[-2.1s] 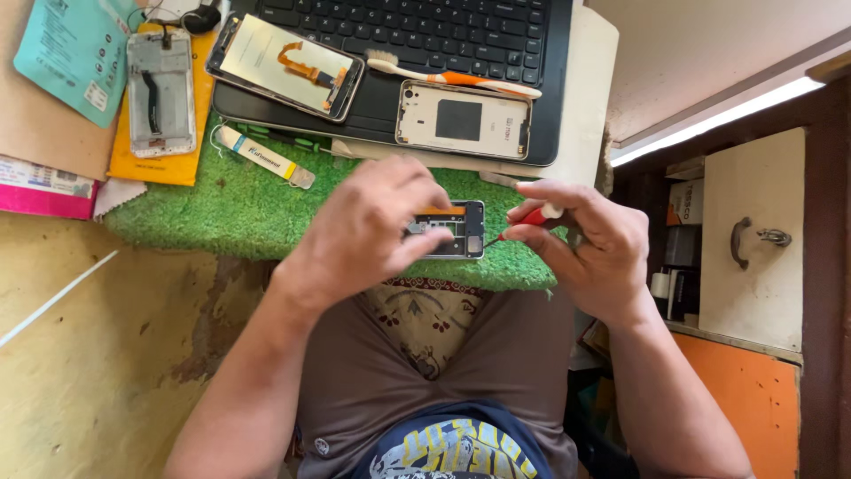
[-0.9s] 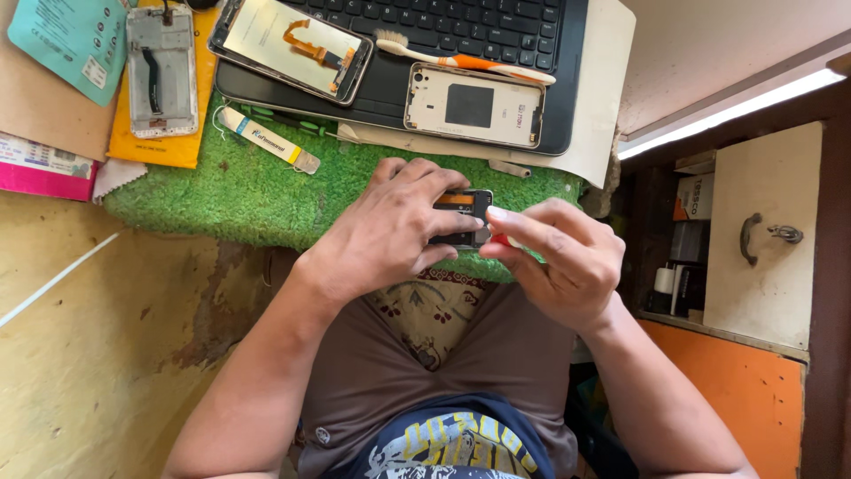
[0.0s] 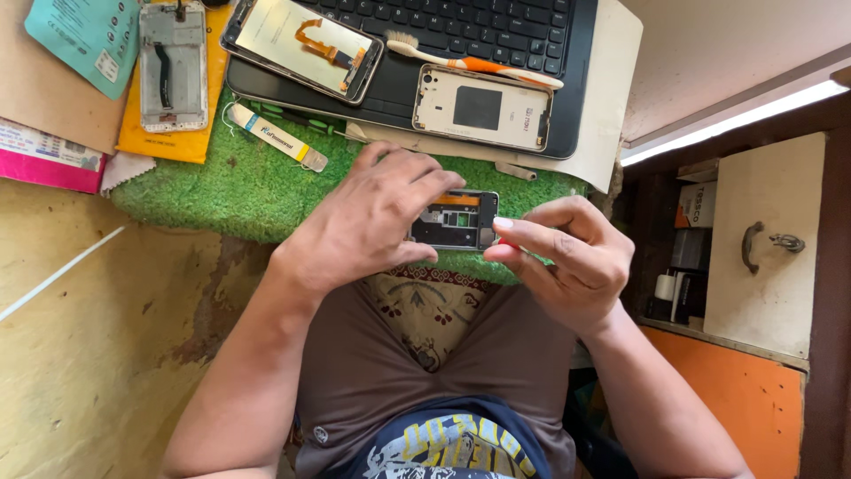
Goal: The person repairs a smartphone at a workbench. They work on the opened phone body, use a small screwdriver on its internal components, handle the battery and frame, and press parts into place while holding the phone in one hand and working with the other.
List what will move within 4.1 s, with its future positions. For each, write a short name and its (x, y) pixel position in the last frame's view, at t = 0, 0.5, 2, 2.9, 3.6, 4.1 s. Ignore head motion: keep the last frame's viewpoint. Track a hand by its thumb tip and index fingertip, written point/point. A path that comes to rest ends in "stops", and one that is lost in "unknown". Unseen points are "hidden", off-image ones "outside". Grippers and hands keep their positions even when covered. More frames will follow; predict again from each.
opened smartphone frame: (439, 220) (434, 218) (407, 208) (408, 209) (430, 218) (430, 218)
small red screwdriver: (505, 239) (498, 234) (508, 259) (509, 244) (555, 236) (565, 233)
left hand: (430, 259)/(454, 180) (386, 261)/(394, 174) (476, 259)/(473, 238) (478, 239)/(475, 236) (433, 143)/(420, 140) (403, 107)/(401, 102)
right hand: (493, 246)/(498, 210) (496, 243)/(494, 221) (498, 258)/(491, 238) (502, 250)/(512, 225) (550, 237)/(566, 209) (560, 234)/(577, 207)

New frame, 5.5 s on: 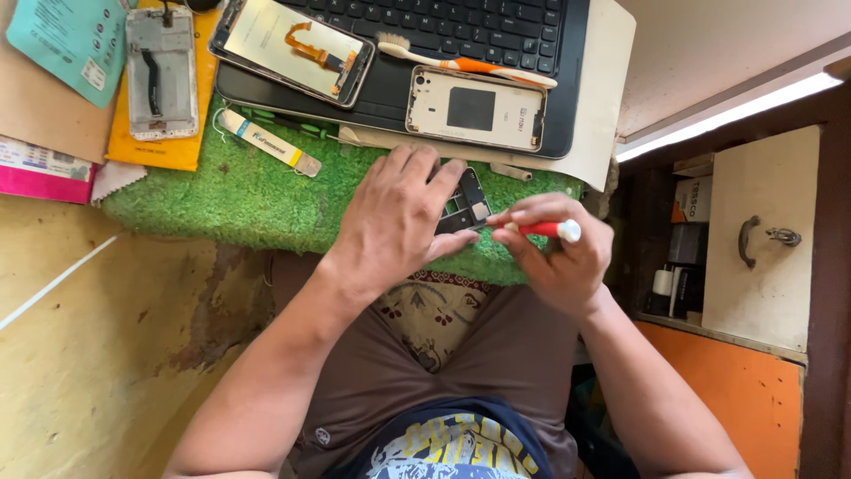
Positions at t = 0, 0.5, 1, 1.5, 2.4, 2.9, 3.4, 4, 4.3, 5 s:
opened smartphone frame: (452, 210) (457, 216) (458, 216) (457, 220) (438, 233) (436, 234) (459, 229) (430, 220) stops
small red screwdriver: (537, 229) (476, 281) (470, 283) (473, 285) (477, 289) (477, 290) (556, 291) (552, 240) (507, 260) (569, 198)
black speaker module: (475, 197) (475, 197) (475, 197) (475, 201) (481, 204) (478, 198) (498, 197) (498, 197) (492, 196) (482, 179)
left hand: (468, 240)/(458, 166) (459, 245)/(483, 183) (463, 244)/(487, 184) (462, 243)/(485, 180) (456, 188)/(474, 177) (453, 197)/(472, 179) (476, 195)/(479, 186) (478, 199)/(481, 190) (475, 197)/(476, 189) (463, 179)/(463, 169)
right hand: (498, 233)/(518, 214) (463, 264)/(452, 263) (458, 270)/(448, 268) (453, 270)/(450, 269) (456, 274)/(452, 270) (453, 279)/(449, 275) (529, 244)/(529, 246) (521, 210)/(527, 196) (502, 230)/(483, 210) (556, 201)/(558, 165)

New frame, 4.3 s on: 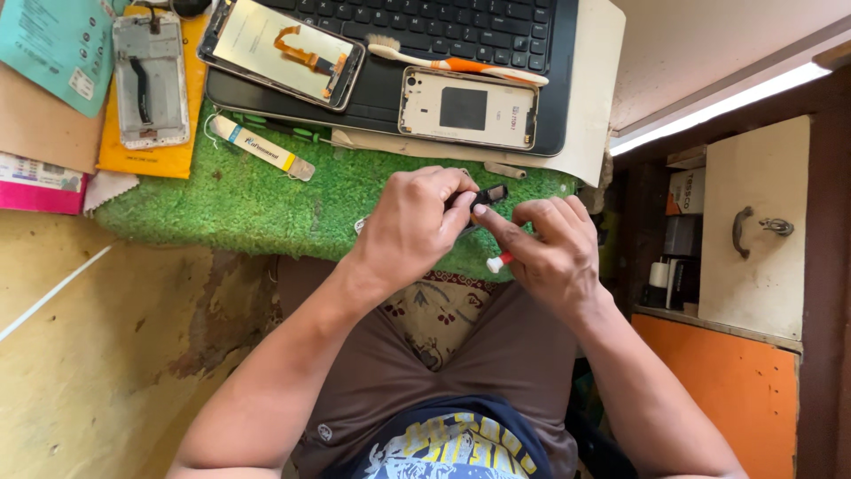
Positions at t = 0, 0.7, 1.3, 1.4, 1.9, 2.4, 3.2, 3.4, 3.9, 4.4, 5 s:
opened smartphone frame: (465, 228) (465, 228) (465, 228) (465, 228) (465, 228) (465, 228) (465, 228) (465, 228) (465, 228) (471, 216) (470, 208)
small red screwdriver: (504, 258) (564, 195) (515, 220) (505, 221) (484, 224) (489, 208) (537, 208) (538, 212) (546, 228) (563, 177) (532, 222)
black speaker module: (487, 196) (478, 179) (400, 178) (388, 178) (391, 181) (408, 158) (382, 165) stops
left hand: (471, 196)/(472, 188) (457, 179)/(458, 169) (365, 173)/(365, 174) (357, 174)/(361, 177) (366, 192)/(366, 196) (389, 176)/(387, 164) (461, 243)/(483, 221) (446, 201)/(463, 188) (405, 112)/(404, 98) (472, 214)/(471, 209) (473, 220)/(473, 210)
right hand: (499, 228)/(479, 208) (551, 197)/(552, 162) (510, 226)/(495, 205) (506, 228)/(485, 209) (484, 230)/(490, 205) (487, 218)/(495, 195) (494, 226)/(497, 224) (493, 224)/(490, 220) (503, 228)/(503, 222) (551, 188)/(545, 162) (514, 218)/(550, 211)

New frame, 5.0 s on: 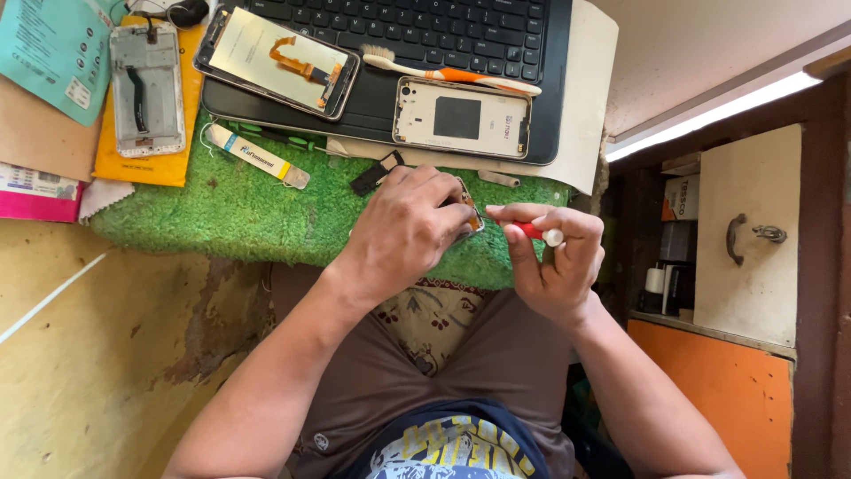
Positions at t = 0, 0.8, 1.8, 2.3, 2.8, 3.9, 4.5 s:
opened smartphone frame: (465, 216) (466, 218) (465, 218) (466, 217) (467, 218) (365, 235) (365, 235)
small red screwdriver: (527, 229) (533, 225) (534, 230) (534, 234) (530, 236) (589, 232) (582, 230)
left hand: (468, 227)/(469, 217) (468, 231)/(463, 212) (469, 232)/(464, 215) (469, 232)/(464, 215) (470, 232)/(465, 217) (486, 230)/(479, 229) (408, 126)/(400, 121)
right hand: (509, 225)/(545, 218) (514, 224)/(549, 216) (516, 229)/(551, 222) (517, 233)/(551, 224) (514, 237)/(549, 228) (571, 229)/(606, 213) (563, 225)/(597, 212)

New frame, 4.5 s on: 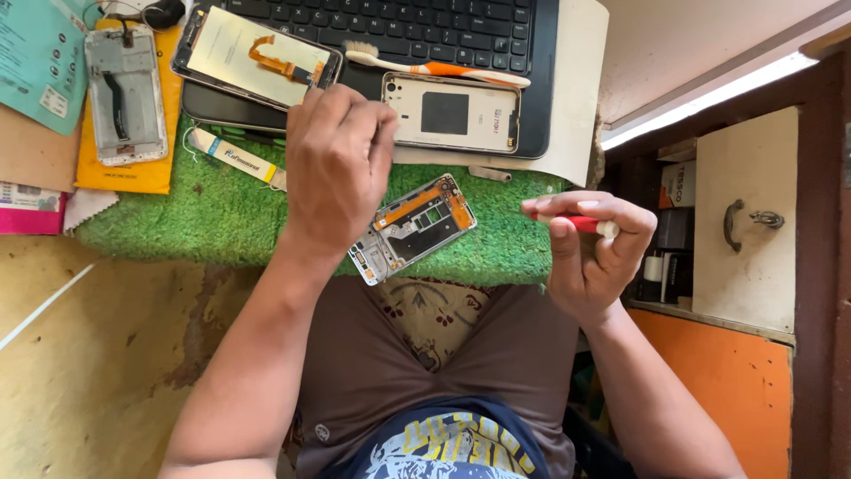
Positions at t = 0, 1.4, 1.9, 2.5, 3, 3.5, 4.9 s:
opened smartphone frame: (412, 229) (429, 258) (438, 260) (437, 264) stops
small red screwdriver: (576, 224) (470, 204) stops
small metal pry blade: (489, 173) (488, 167) (471, 186) (445, 207) stops
left hand: (397, 122)/(388, 118) (449, 216)/(425, 185) (441, 218)/(420, 196) (439, 223)/(441, 195) stops
right hand: (557, 219)/(591, 204) (504, 179)/(504, 161) (490, 188)/(496, 182) (460, 222)/(460, 213) (459, 226)/(459, 217) stops

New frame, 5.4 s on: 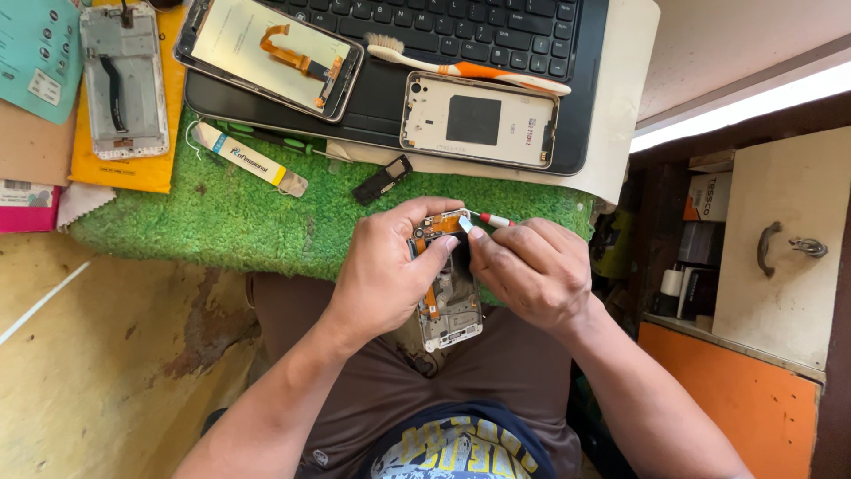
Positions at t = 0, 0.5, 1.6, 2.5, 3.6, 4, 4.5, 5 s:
small metal pry blade: (467, 225) (467, 226) (466, 226) (459, 235) (460, 233) (460, 237) (461, 237) (462, 245)
left hand: (452, 240)/(456, 209) (454, 239)/(457, 208) (453, 242)/(455, 209) (455, 242)/(464, 210) (455, 244)/(464, 212) (457, 244)/(468, 213) (458, 244)/(471, 212) (451, 260)/(465, 230)
right hand: (473, 236)/(479, 241) (474, 239)/(479, 242) (475, 235)/(482, 242) (467, 251)/(470, 242) (472, 245)/(473, 238) (468, 253)/(471, 247) (471, 255)/(473, 244) (473, 245)/(477, 244)

